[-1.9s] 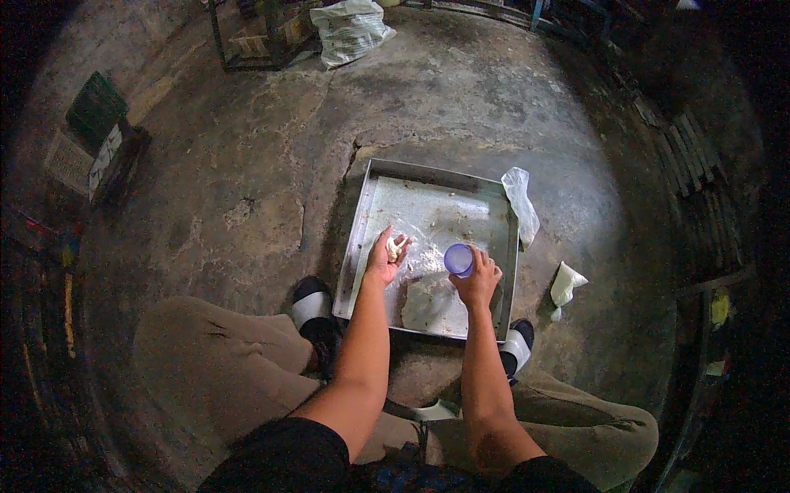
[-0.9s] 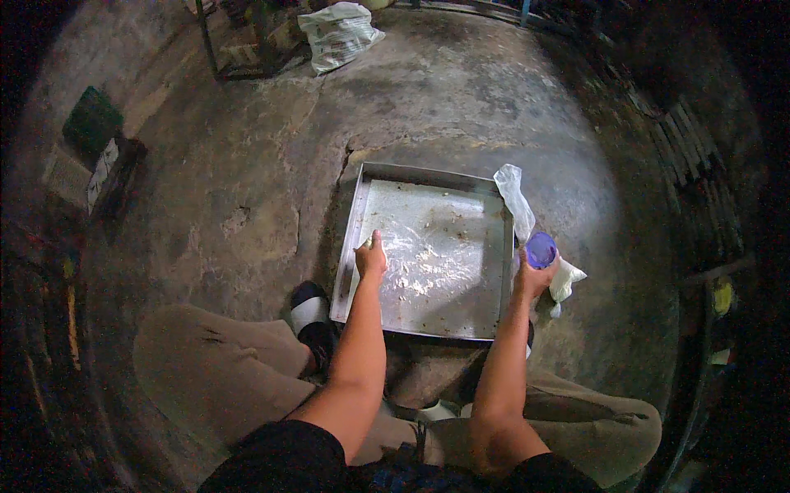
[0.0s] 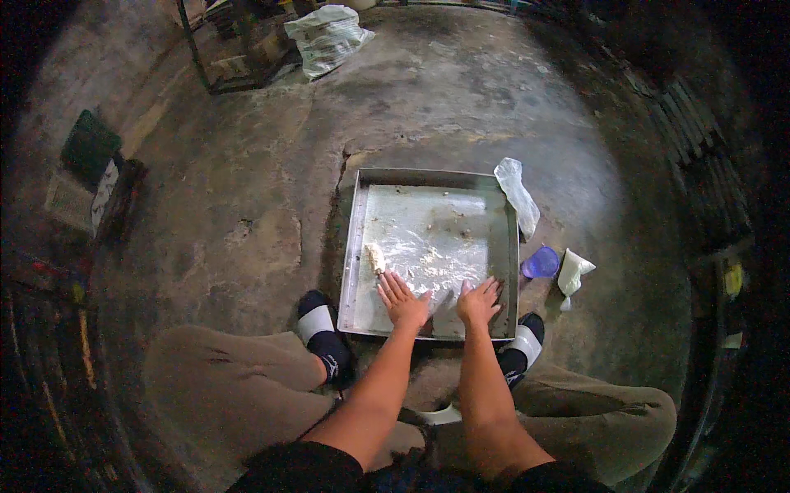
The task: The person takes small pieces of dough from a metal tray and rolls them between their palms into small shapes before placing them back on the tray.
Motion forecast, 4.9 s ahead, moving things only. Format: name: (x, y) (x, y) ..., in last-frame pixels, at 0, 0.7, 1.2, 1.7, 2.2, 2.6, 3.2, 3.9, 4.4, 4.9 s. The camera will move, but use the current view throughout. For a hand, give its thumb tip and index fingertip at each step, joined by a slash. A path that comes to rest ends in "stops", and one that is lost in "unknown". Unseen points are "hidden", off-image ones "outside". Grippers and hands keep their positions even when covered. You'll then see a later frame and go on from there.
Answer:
left hand: (429, 290)/(393, 273) (425, 263)/(407, 244) (418, 287)/(405, 259) (423, 259)/(417, 240) (406, 261)/(403, 247) (426, 267)/(423, 256) (426, 263)/(424, 257) (423, 274)/(414, 264) (423, 265)/(421, 258) (416, 264)/(418, 254)
right hand: (466, 283)/(495, 276) (427, 295)/(469, 277) (427, 290)/(473, 268) (445, 261)/(473, 236) (461, 274)/(470, 248) (453, 286)/(461, 262) (444, 262)/(443, 256) (442, 277)/(455, 276) (455, 271)/(458, 270) (452, 262)/(449, 258)

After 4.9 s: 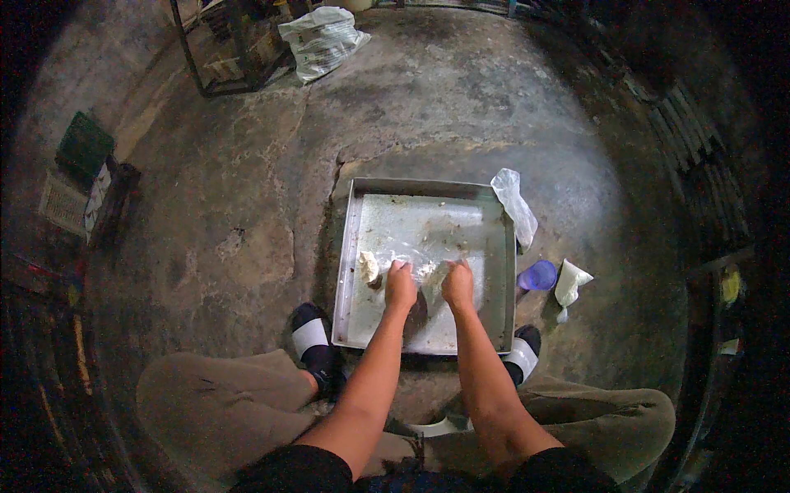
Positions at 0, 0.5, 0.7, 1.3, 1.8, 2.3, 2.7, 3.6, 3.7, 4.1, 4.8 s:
left hand: (411, 274)/(413, 264) (394, 266)/(391, 259) (379, 259)/(374, 250) (386, 272)/(379, 256) (423, 278)/(420, 270) (415, 267)/(414, 261) (408, 265)/(407, 259) (390, 255)/(388, 248) (385, 256)/(381, 248) (388, 275)/(376, 259) (401, 271)/(391, 256)
right hand: (448, 272)/(445, 268) (432, 280)/(439, 270) (436, 277)/(439, 266) (442, 274)/(442, 264) (451, 273)/(452, 265) (431, 280)/(427, 271) (419, 295)/(426, 271) (420, 286)/(433, 259) (424, 290)/(436, 263) (445, 289)/(456, 266) (433, 292)/(425, 269)

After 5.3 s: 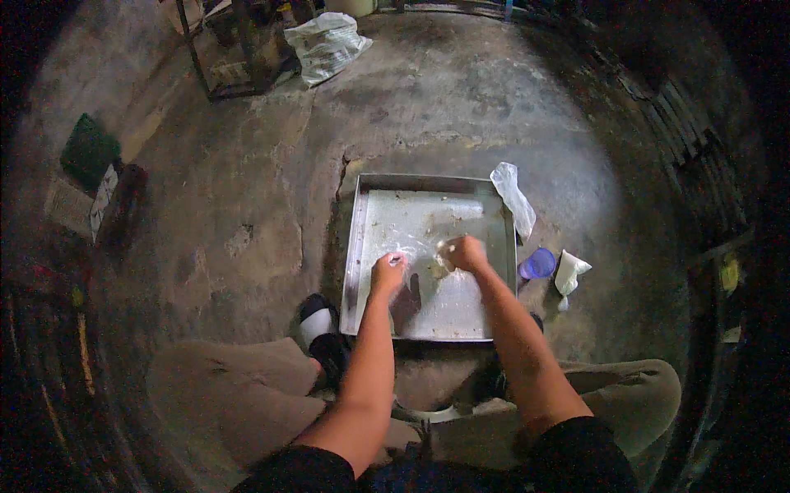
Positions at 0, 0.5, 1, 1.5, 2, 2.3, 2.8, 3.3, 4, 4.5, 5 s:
lump of white dough: (444, 255) (440, 259) (439, 260) (453, 247) (430, 263) (448, 268) (444, 259) (462, 247) (410, 270) (405, 248) (409, 263)
left hand: (409, 259)/(404, 256) (403, 265)/(401, 263) (415, 270)/(413, 270) (405, 262)/(404, 262) (404, 268)/(404, 268) (403, 269)/(402, 269) (431, 256)/(436, 259) (405, 263)/(402, 259) (369, 267)/(369, 265) (367, 274)/(370, 269) (376, 270)/(377, 269)
right hand: (445, 253)/(447, 246) (440, 267)/(437, 254) (443, 264)/(442, 254) (452, 248)/(458, 227) (429, 275)/(426, 265) (446, 268)/(448, 266) (462, 257)/(461, 248) (464, 238)/(457, 238) (407, 277)/(407, 271) (396, 257)/(397, 251) (401, 271)/(403, 262)

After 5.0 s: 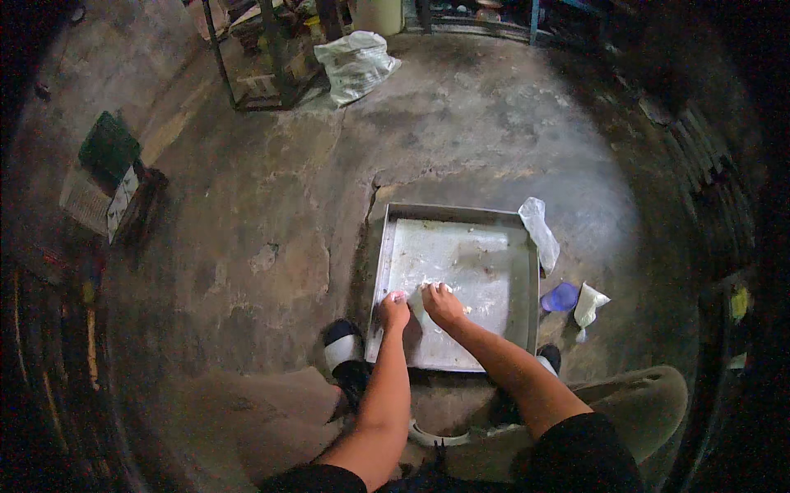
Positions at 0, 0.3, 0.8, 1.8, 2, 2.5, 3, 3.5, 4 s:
lump of white dough: (432, 290) (461, 269) (471, 294) (477, 294) (440, 300) (454, 268) (452, 320) (484, 249) (448, 286)
left hand: (399, 295)/(399, 294) (403, 297)/(400, 292) (409, 298)/(402, 287) (438, 321)/(429, 307) (429, 299)/(424, 296) (417, 289)/(414, 287) (414, 303)/(410, 290) (425, 315)/(421, 303) (429, 289)/(429, 286)
right hand: (425, 299)/(428, 289) (465, 267)/(468, 271) (469, 294)/(472, 293) (476, 297)/(478, 296) (446, 294)/(448, 296) (453, 276)/(451, 266) (456, 330)/(447, 314) (487, 248)/(488, 244) (455, 290)/(450, 279)

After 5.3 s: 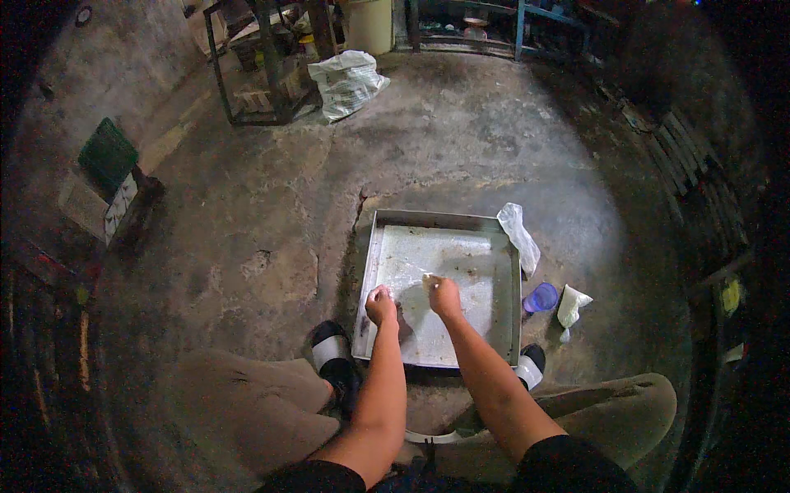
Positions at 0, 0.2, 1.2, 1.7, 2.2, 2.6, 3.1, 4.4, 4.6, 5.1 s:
lump of white dough: (430, 283) (417, 302) (454, 287) (442, 287) (452, 291) (460, 295) (469, 299) (448, 287) (465, 284) (436, 282)
left hand: (382, 286)/(384, 283) (378, 286)/(380, 284) (403, 281)/(410, 281) (424, 267)/(443, 276) (447, 273)/(453, 290) (458, 282)/(466, 290) (467, 292)/(468, 288) (426, 266)/(440, 264) (447, 260)/(464, 261) (429, 256)/(443, 270)
right hand: (430, 286)/(426, 282) (419, 309)/(416, 300) (447, 289)/(441, 280) (451, 304)/(447, 295) (471, 284)/(442, 288) (469, 283)/(461, 298) (495, 291)/(470, 290) (441, 285)/(445, 273) (456, 285)/(459, 281) (442, 292)/(448, 260)

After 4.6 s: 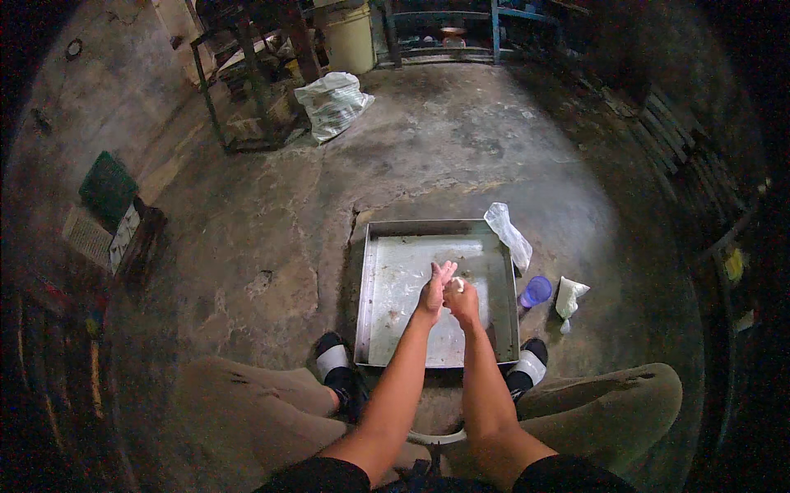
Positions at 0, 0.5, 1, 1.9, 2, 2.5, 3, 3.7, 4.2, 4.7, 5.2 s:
lump of white dough: (456, 286) (427, 287) (441, 290) (434, 290) (428, 288) (427, 286) (431, 276) (450, 285) (459, 279) (455, 288) (446, 300)
left hand: (434, 263)/(452, 263) (417, 262)/(433, 275) (426, 265)/(440, 278) (436, 272)/(440, 270) (423, 269)/(434, 273) (414, 277)/(430, 277) (422, 265)/(434, 262) (430, 263)/(452, 265) (465, 288)/(468, 280) (457, 289)/(454, 269) (450, 287)/(447, 282)
right hand: (446, 287)/(450, 284) (434, 296)/(436, 264) (465, 260)/(447, 266) (465, 256)/(441, 265) (475, 251)/(449, 260) (442, 272)/(447, 258) (459, 266)/(458, 265) (469, 263)/(458, 268) (481, 263)/(474, 263) (477, 268)/(480, 256) (460, 280)/(462, 273)

